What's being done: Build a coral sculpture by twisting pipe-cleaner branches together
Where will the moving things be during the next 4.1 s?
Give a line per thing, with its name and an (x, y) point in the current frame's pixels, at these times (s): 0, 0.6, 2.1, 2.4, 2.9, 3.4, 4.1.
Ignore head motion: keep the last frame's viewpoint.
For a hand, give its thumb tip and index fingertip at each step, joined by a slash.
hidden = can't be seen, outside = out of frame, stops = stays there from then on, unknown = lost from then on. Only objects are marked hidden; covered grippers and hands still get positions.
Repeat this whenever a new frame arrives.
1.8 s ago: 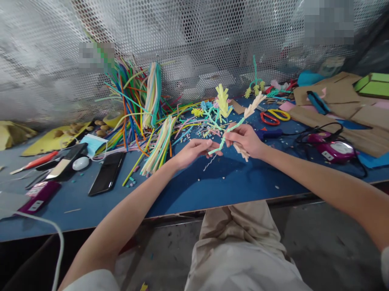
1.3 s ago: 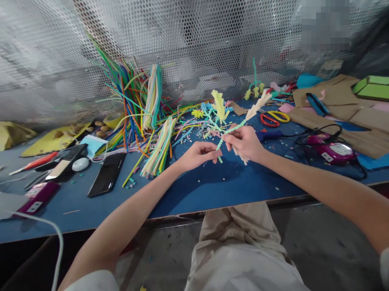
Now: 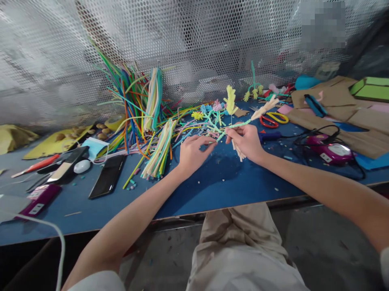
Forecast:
left hand: (217, 144)/(216, 142) (219, 155)/(222, 160) (217, 145)/(216, 139) (216, 143)/(215, 137) (215, 143)/(215, 146) (211, 142)/(213, 137) (216, 140)/(219, 143)
right hand: (225, 129)/(227, 139) (221, 138)/(225, 143) (225, 129)/(226, 138) (225, 128)/(226, 136) (227, 131)/(226, 132) (225, 131)/(227, 131) (223, 132)/(225, 132)

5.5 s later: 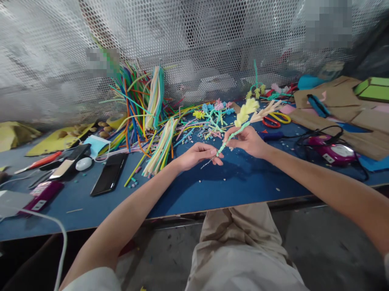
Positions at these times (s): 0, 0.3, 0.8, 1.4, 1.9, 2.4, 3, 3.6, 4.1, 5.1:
pipe-cleaner coral branch with green stem and yellow and peach tips: (242, 126) (241, 124) (244, 124) (248, 122) (240, 135) (242, 124) (239, 128) (236, 125) (234, 126) (238, 132)
left hand: (219, 152)/(222, 158) (219, 148)/(223, 149) (216, 139)/(216, 141) (219, 142)/(221, 144) (216, 142)/(216, 149) (213, 141)/(213, 137) (216, 145)/(217, 144) (217, 148)/(224, 149) (221, 148)/(222, 158) (217, 162)/(219, 165)
right hand: (224, 145)/(224, 143) (224, 142)/(225, 140) (224, 136)/(226, 137) (226, 130)/(228, 132) (223, 138)/(220, 137) (226, 130)/(228, 133) (223, 135)/(225, 140) (222, 135)/(224, 139) (220, 139)/(223, 143) (224, 147)/(226, 150)

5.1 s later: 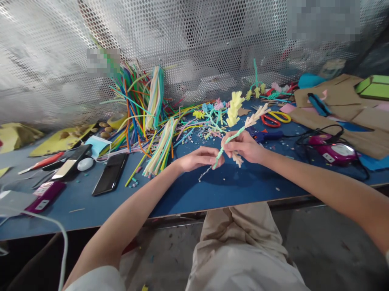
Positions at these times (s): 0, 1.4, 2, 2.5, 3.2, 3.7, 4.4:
pipe-cleaner coral branch with green stem and yellow and peach tips: (237, 132) (234, 126) (234, 125) (233, 125) (235, 125) (236, 125) (242, 123)
left hand: (217, 162)/(218, 165) (218, 147)/(218, 151) (218, 156)/(222, 160) (222, 153)/(220, 159) (219, 147)/(224, 154) (219, 149)/(220, 154) (219, 147)/(218, 143)
right hand: (223, 147)/(225, 150) (221, 136)/(224, 143) (223, 142)/(222, 140) (220, 141)/(223, 143) (222, 137)/(223, 141) (221, 137)/(224, 145) (225, 136)/(227, 141)

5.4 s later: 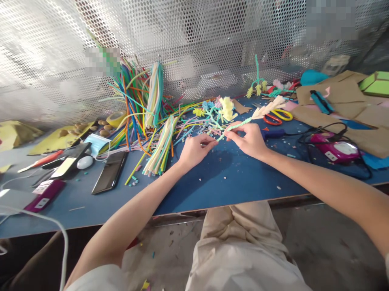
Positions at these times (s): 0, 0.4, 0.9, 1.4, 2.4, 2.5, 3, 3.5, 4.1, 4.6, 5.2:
pipe-cleaner coral branch with green stem and yellow and peach tips: (240, 122) (241, 122) (243, 124) (229, 120) (237, 123) (236, 123) (239, 122) (239, 126) (229, 117) (231, 116) (231, 114)
left hand: (217, 143)/(216, 144) (216, 142)/(215, 141) (223, 153)/(223, 155) (226, 147)/(223, 149) (230, 159)/(228, 162) (226, 154)/(224, 156) (217, 143)/(216, 143) (231, 159)/(230, 165) (223, 150)/(223, 154) (219, 145)/(219, 147) (219, 144)/(221, 148)
right hand: (226, 133)/(227, 141) (225, 128)/(226, 133) (237, 133)/(232, 137) (229, 125)/(230, 130) (228, 139)/(231, 142) (226, 139)/(230, 141) (225, 129)/(230, 136) (231, 138)/(228, 141) (224, 132)/(227, 135) (225, 129)/(227, 133) (224, 130)/(225, 130)

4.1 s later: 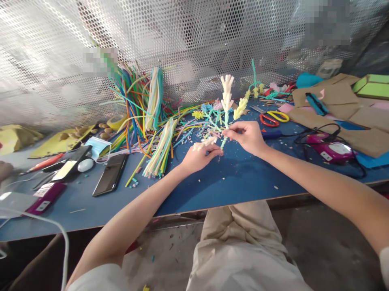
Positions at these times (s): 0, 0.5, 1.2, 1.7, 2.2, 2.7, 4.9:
bundle of pastel pipe cleaners: (160, 147) (160, 147) (160, 147) (160, 147) (160, 147) (160, 147) (158, 139)
left hand: (221, 151)/(221, 156) (218, 146)/(218, 148) (218, 145)/(219, 150) (210, 139)/(212, 138) (145, 77)/(154, 84) (166, 131)/(159, 132) (160, 133)/(160, 130)
right hand: (221, 134)/(225, 136) (222, 131)/(225, 135) (222, 132)/(223, 132) (224, 127)/(227, 134) (227, 125)/(228, 132) (228, 126)/(233, 134) (227, 130)/(233, 136)

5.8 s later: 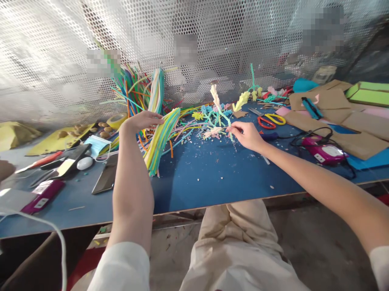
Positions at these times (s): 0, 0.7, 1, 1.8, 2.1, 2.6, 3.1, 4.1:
pipe-cleaner coral branch with green stem and yellow and peach tips: (226, 118) (236, 111) (245, 103) (244, 103) (243, 103) (242, 104) stops
bundle of pastel pipe cleaners: (161, 139) (169, 129) (187, 130) (166, 132) (166, 143) stops
single mint-green pipe cleaner: hidden hidden hidden hidden (125, 101) (126, 102) (125, 102) (127, 124)
left hand: (164, 124)/(164, 122) (172, 116)/(178, 114) (194, 122)/(199, 122) (170, 116)/(173, 117) (153, 114)/(153, 114) (151, 118)/(152, 112) (147, 116)/(148, 112) (170, 123)/(169, 120)
right hand: (227, 128)/(230, 136) (235, 119)/(234, 128) (242, 112)/(243, 118) (232, 123)/(233, 122) stops

